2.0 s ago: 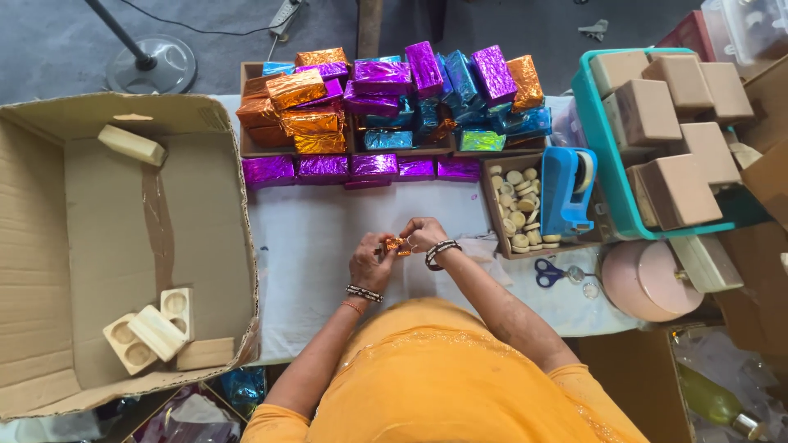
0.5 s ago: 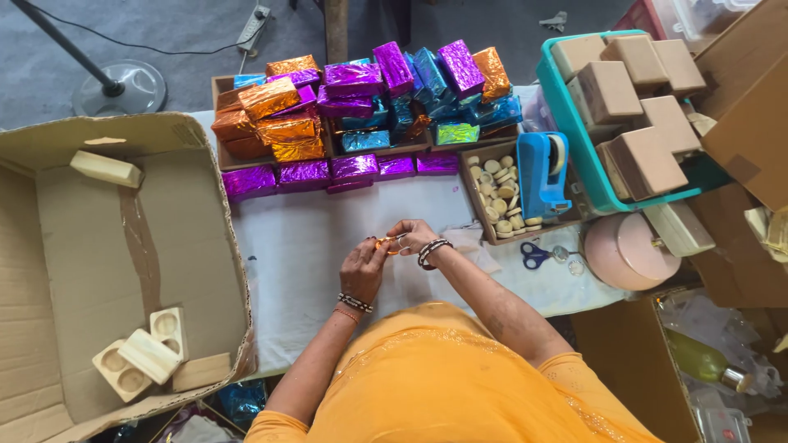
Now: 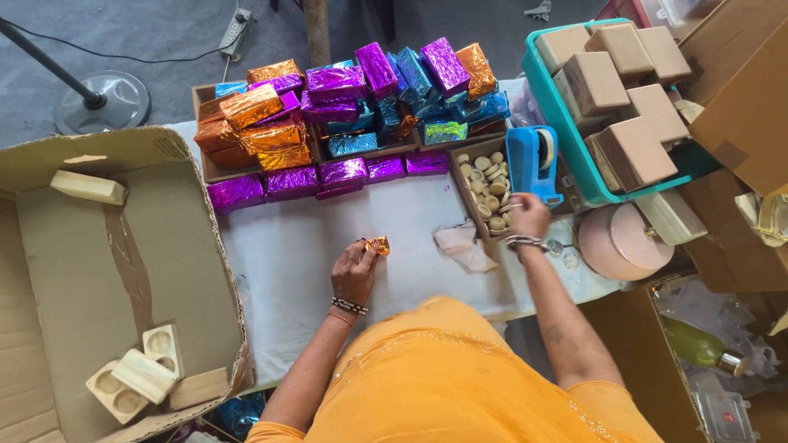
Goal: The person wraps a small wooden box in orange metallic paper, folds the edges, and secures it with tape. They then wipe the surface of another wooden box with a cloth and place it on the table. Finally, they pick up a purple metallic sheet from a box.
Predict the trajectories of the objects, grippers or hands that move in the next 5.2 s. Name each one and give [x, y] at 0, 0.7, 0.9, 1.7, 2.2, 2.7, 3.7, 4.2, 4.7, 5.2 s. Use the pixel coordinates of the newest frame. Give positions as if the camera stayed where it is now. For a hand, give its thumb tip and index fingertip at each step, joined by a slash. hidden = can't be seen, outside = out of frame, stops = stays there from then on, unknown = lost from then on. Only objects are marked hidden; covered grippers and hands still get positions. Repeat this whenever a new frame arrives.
orange foil-wrapped box: [378, 246] [376, 245] [375, 244] [375, 246] [379, 247] [373, 244] [377, 245] [377, 244] [360, 242] [377, 250]
piece of clear tape: hidden [555, 179] [558, 179] [558, 206] [476, 222] [380, 240] [382, 242] hidden hidden hidden
left hand: [376, 254]/[375, 243] [374, 253]/[374, 242] [373, 254]/[372, 243] [372, 256]/[373, 244] [379, 255]/[379, 248] [376, 253]/[373, 248] [375, 257]/[374, 243] [376, 255]/[373, 239] [343, 241]/[333, 234] [355, 255]/[353, 251]
right hand: [514, 195]/[517, 195] [554, 186]/[556, 189] [560, 185]/[560, 190] [558, 208]/[560, 210] [512, 224]/[513, 221] [381, 241]/[384, 244] [382, 244]/[391, 246] [385, 248]/[389, 235] [404, 257]/[410, 245] [398, 255]/[401, 244]

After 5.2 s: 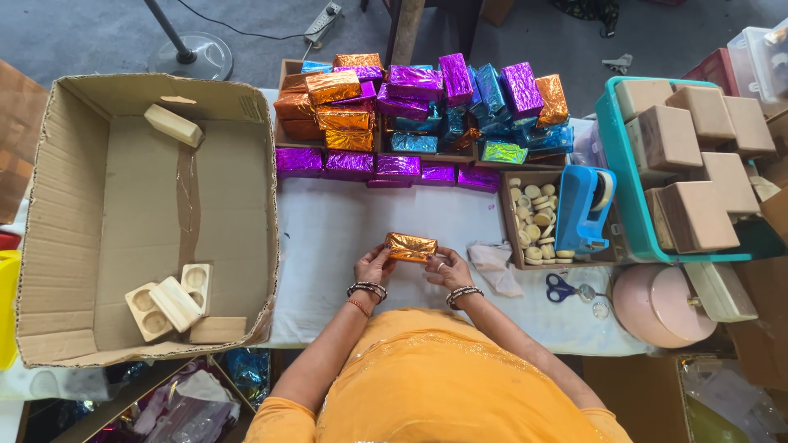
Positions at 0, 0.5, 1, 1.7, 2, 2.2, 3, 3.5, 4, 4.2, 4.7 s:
orange foil-wrapped box: [411, 247] [414, 249] [409, 259] [422, 255] [458, 203] [461, 178] [443, 166] stops
pale pink cloth: [495, 266] [495, 266] [495, 266] [495, 266] [495, 266] [495, 266] [495, 266] [483, 256] [482, 255] [482, 260] [489, 261]
left hand: [388, 247]/[387, 244] [393, 246]/[386, 237] [380, 241]/[393, 251] [402, 251]/[399, 273] [369, 242]/[374, 255] [369, 242]/[373, 256] [371, 243]/[375, 257] [370, 242]/[373, 255] [370, 245]/[374, 252] [374, 246]/[375, 252] [366, 258]/[371, 260]
right hand: [430, 257]/[434, 249] [436, 253]/[443, 238] [433, 270]/[431, 246] [443, 252]/[439, 258] [476, 208]/[473, 213] [478, 182]/[476, 188] [463, 177]/[478, 183] [472, 268]/[483, 247] [471, 266]/[482, 245] [471, 269]/[482, 249] [480, 267]/[487, 252]

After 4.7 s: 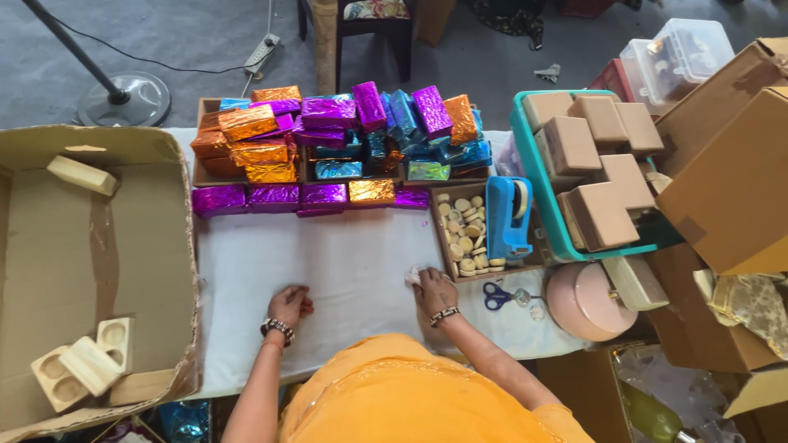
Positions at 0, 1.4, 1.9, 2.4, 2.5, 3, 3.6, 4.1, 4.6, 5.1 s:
pale pink cloth: [420, 279] [383, 283] [369, 292] [355, 286] [354, 285] [349, 283] [348, 277] [348, 276] [366, 287] [374, 291]
plain wooden box lid: [91, 365] [91, 365] [91, 365] [91, 365] [91, 365] [94, 348] [150, 298] [194, 259] [307, 246] [286, 254]
wooden box base with two round holes: [114, 341] [114, 341] [114, 341] [114, 341] [114, 341] [119, 325] [155, 294] [184, 274] [301, 279] [308, 300]
left hand: [303, 288]/[309, 289] [302, 300]/[308, 300] [299, 304]/[302, 303] [182, 286]/[178, 281] [135, 309]/[117, 304] [118, 333]/[76, 328] [177, 294]/[131, 284] [183, 267]/[146, 251] [299, 281]/[277, 275] [297, 317]/[285, 316]
right hand: [414, 286]/[419, 270] [383, 289]/[378, 266] [376, 293]/[370, 270] [374, 288]/[368, 266] [372, 285]/[367, 264] [371, 279]/[367, 260] [370, 278]/[368, 261] [369, 282]/[366, 264] [377, 289]/[372, 271] [381, 289]/[372, 270]

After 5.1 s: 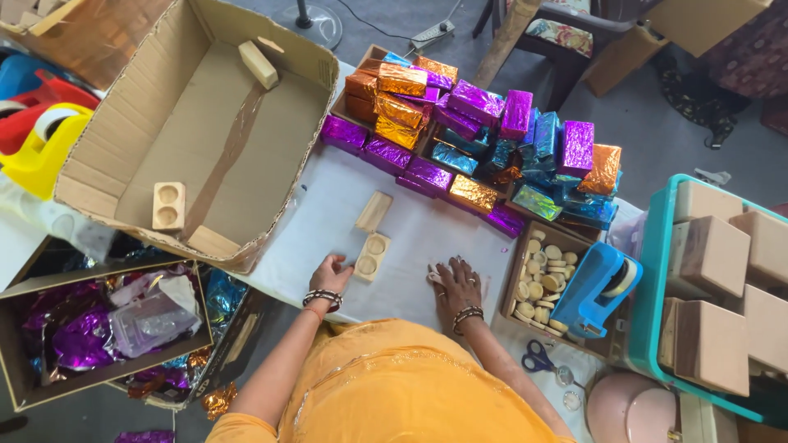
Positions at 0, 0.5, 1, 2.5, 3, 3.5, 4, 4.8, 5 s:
pale pink cloth: [443, 277] [439, 278] [448, 251] [448, 251] [448, 251] [448, 251] [427, 254] [403, 232] [408, 223]
plain wooden box lid: [373, 210] [368, 212] [361, 215] [361, 217] [409, 232] [412, 237] [387, 252] [386, 260] [387, 261]
wooden box base with two round holes: [371, 256] [371, 256] [395, 254] [407, 250] [427, 240] [415, 243] [388, 259] [389, 265] [390, 266]
left hand: [352, 267]/[343, 261] [379, 232]/[347, 203] [359, 222]/[363, 224] [369, 230]/[330, 191] [375, 243]/[377, 246] [389, 253]/[382, 247] [376, 264]/[375, 242] [379, 274]/[372, 259] [380, 276]/[372, 259]
right hand: [438, 286]/[439, 264] [434, 286]/[437, 266] [414, 266]/[429, 245] [411, 246]/[399, 241] [433, 234]/[419, 227] [424, 237]/[409, 234] [426, 269]/[438, 247] [407, 241]/[409, 235] [412, 234]/[416, 224]

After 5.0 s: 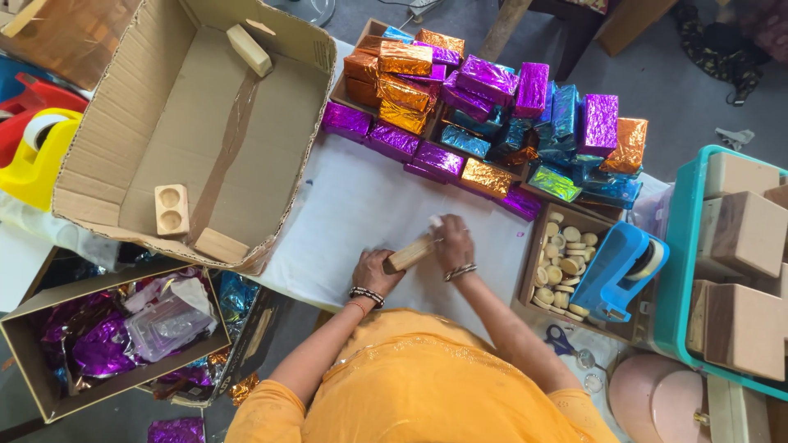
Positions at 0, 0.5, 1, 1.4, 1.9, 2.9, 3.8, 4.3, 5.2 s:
pale pink cloth: [438, 225] [433, 226] [423, 247] [430, 231] [443, 240] [441, 237] [448, 239] [442, 234] [429, 254]
plain wooden box lid: [410, 255] [413, 250] [412, 268] [413, 265] [408, 271] [422, 273] [420, 261] [426, 278] [408, 261]
wooden box base with two round holes: [412, 260] [416, 255] [413, 274] [414, 271] [409, 277] [418, 277] [421, 268] [422, 283] [408, 267]
left hand: [404, 271]/[395, 254] [411, 267]/[398, 253] [412, 243]/[433, 260] [401, 229]/[427, 242] [416, 238]/[427, 235] [421, 238]/[433, 232] [426, 257]/[423, 235] [423, 248]/[433, 241] [402, 230]/[418, 226]
right hand: [435, 227]/[439, 217] [430, 226]/[437, 211] [428, 254]/[425, 238] [413, 240]/[406, 222] [430, 255]/[424, 237] [441, 230]/[433, 228] [444, 244]/[443, 222] [439, 226]/[429, 226] [431, 241]/[418, 233]

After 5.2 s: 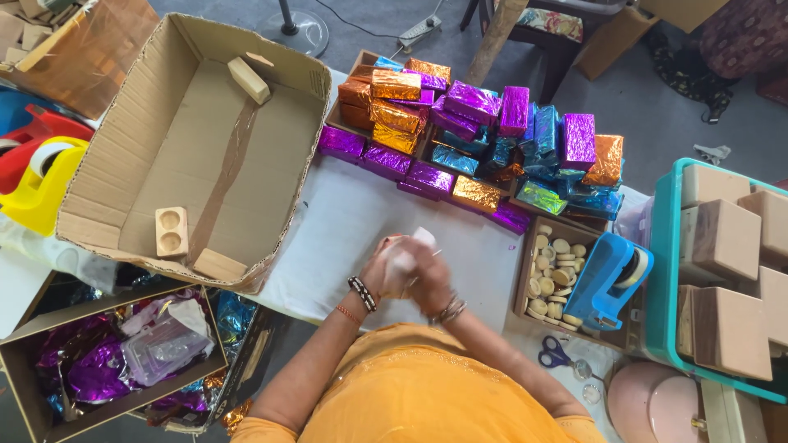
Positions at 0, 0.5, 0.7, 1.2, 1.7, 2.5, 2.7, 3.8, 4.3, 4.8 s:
pale pink cloth: [408, 255] [431, 239] [422, 254] [427, 243] [429, 240] [430, 252] [423, 253] [457, 250] [464, 268] [395, 258]
plain wooden box lid: [396, 273] [410, 265] [387, 239] [414, 289] [419, 287] [399, 253] [387, 244] [390, 261] [387, 265] [397, 272]
wooden box base with two round holes: [396, 279] [410, 271] [385, 245] [411, 294] [414, 292] [394, 258] [385, 250] [393, 265] [388, 268] [397, 277]
left hand: [390, 244]/[405, 239] [408, 243]/[411, 241] [374, 224]/[364, 223] [420, 256]/[423, 245] [413, 255]/[426, 254] [387, 236]/[386, 236] [373, 229]/[361, 229] [384, 262]/[392, 249] [381, 265]/[385, 246] [396, 250]/[411, 245]
right hand: [417, 251]/[404, 244] [435, 233]/[425, 233] [424, 251]/[416, 246] [422, 251]/[423, 236] [431, 239]/[422, 236] [431, 246]/[421, 246] [415, 256]/[408, 250] [452, 254]/[449, 249] [469, 275]/[469, 256] [393, 284]/[379, 257]

